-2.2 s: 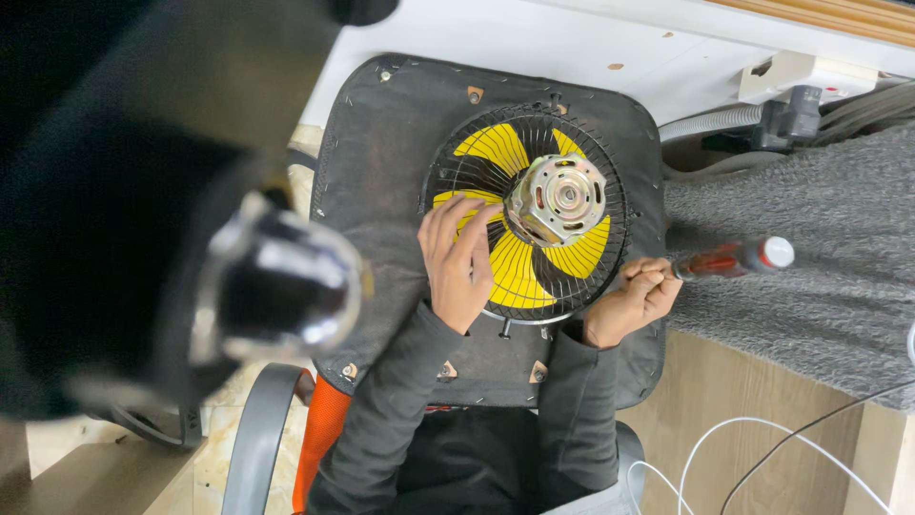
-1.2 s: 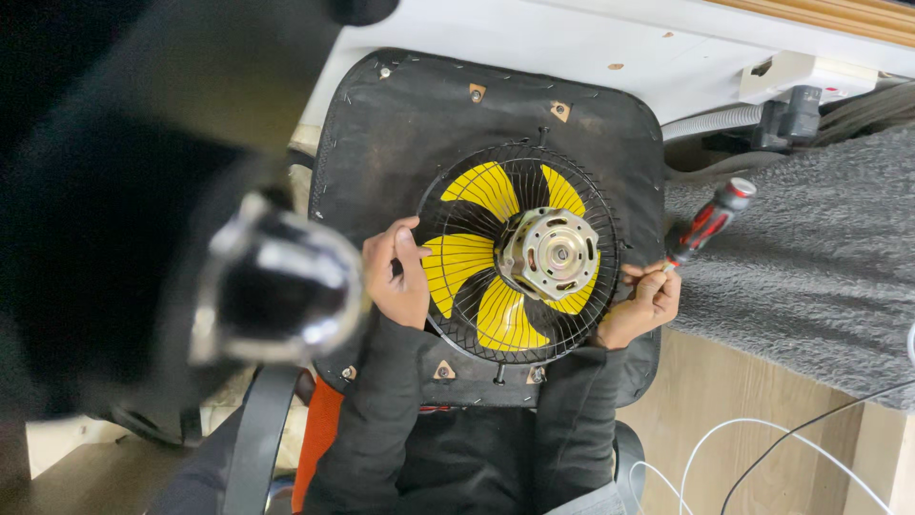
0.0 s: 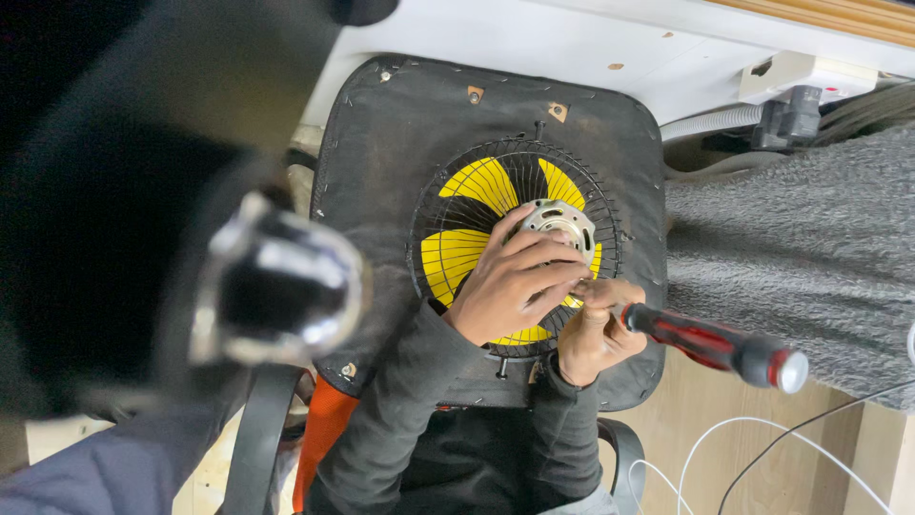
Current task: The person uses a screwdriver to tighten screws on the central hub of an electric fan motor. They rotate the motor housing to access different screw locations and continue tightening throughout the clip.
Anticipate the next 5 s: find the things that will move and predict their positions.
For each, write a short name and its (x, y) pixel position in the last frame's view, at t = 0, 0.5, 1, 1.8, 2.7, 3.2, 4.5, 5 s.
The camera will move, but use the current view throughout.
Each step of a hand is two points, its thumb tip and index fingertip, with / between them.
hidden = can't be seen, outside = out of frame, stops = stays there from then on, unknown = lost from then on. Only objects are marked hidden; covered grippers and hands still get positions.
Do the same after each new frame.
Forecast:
red and black screwdriver: (686, 336) (672, 295) (679, 309) (662, 299) (678, 303) (663, 309) (666, 296) (658, 300)
left hand: (574, 285)/(584, 267) (567, 299)/(580, 286) (573, 302)/(588, 287) (573, 300)/(573, 291) (575, 301)/(576, 285) (566, 301)/(569, 290) (572, 300)/(572, 290) (572, 302)/(575, 287)
right hand: (596, 296)/(595, 296) (584, 290)/(579, 285) (588, 293)/(579, 287) (578, 293)/(588, 289) (586, 295)/(589, 286) (577, 292)/(577, 286) (581, 292)/(593, 287) (578, 294)/(584, 288)

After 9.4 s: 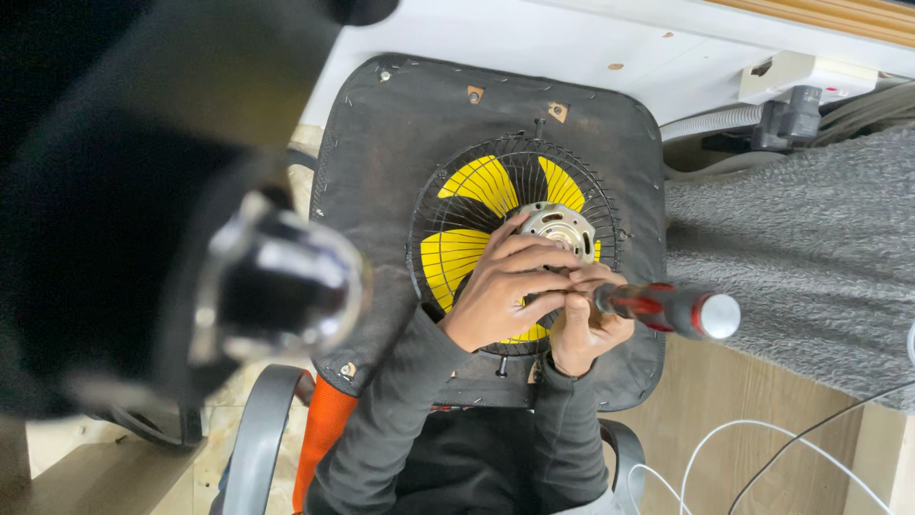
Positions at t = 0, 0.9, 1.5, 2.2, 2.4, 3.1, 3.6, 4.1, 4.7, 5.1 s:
red and black screwdriver: (643, 305) (646, 300) (644, 300) (642, 301) (646, 311) (648, 301) (664, 300) (654, 293) (646, 295) (648, 300)

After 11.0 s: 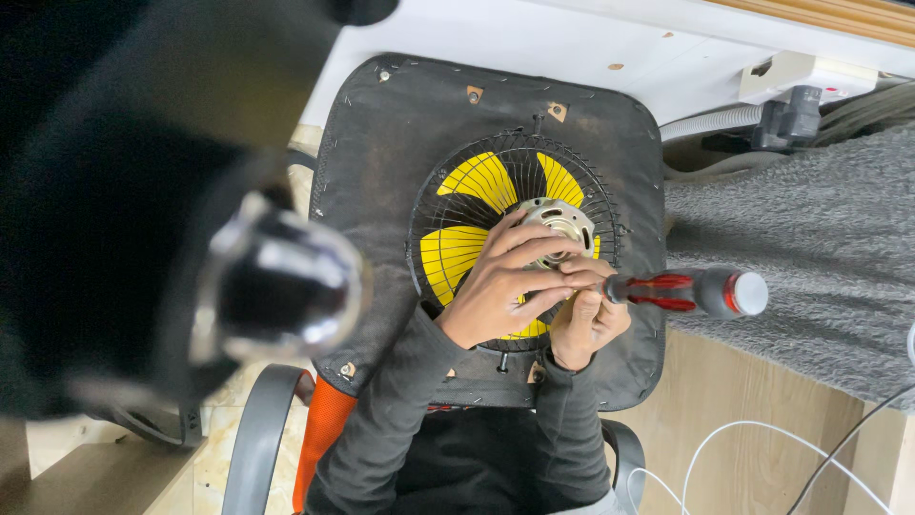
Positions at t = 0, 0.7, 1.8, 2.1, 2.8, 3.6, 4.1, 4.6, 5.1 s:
red and black screwdriver: (661, 290) (644, 296) (641, 299) (643, 291) (644, 292) (641, 304) (646, 297) (652, 290) (651, 291)

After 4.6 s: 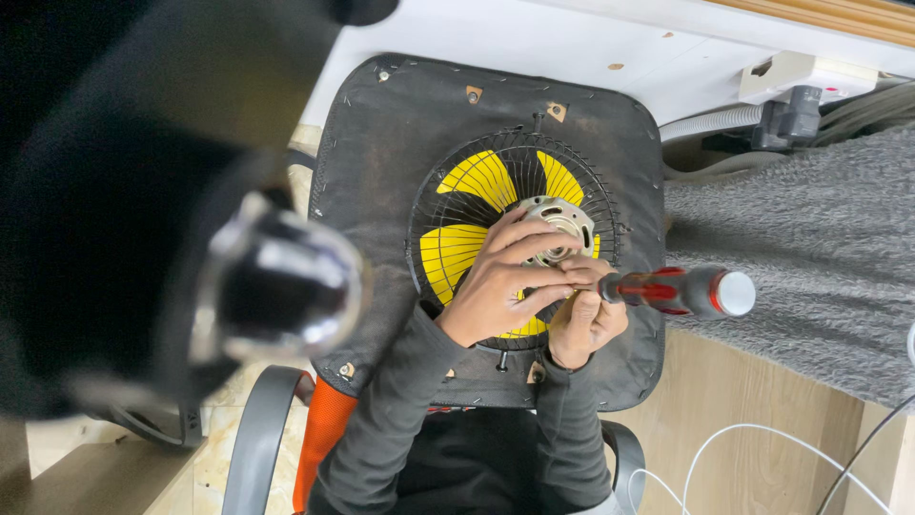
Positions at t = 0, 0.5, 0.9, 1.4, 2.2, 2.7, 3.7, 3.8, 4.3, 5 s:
electric fan with yellow blades, black cage and silver motor: (513, 242) (513, 240) (514, 240) (514, 240) (514, 239) (517, 236) (503, 263) (499, 276) stops
red and black screwdriver: (652, 289) (651, 290) (644, 289) (652, 300) (650, 297) (682, 346) (653, 262) (653, 268) (667, 296) (619, 414)
left hand: (568, 294)/(570, 276) (566, 296)/(573, 280) (566, 295)/(571, 282) (570, 296)/(573, 274) (569, 293)/(570, 274) (511, 233)/(519, 220) (405, 288)/(411, 275) (398, 304)/(402, 291) (402, 309)/(404, 305) (510, 320)/(521, 314)
right hand: (587, 295)/(575, 278) (574, 294)/(579, 275) (573, 292)/(581, 277) (582, 293)/(572, 280) (577, 289)/(572, 278) (629, 326)/(609, 319) (626, 281)/(610, 284) (625, 283)/(609, 287) (643, 304)/(635, 301) (534, 351)/(535, 350)

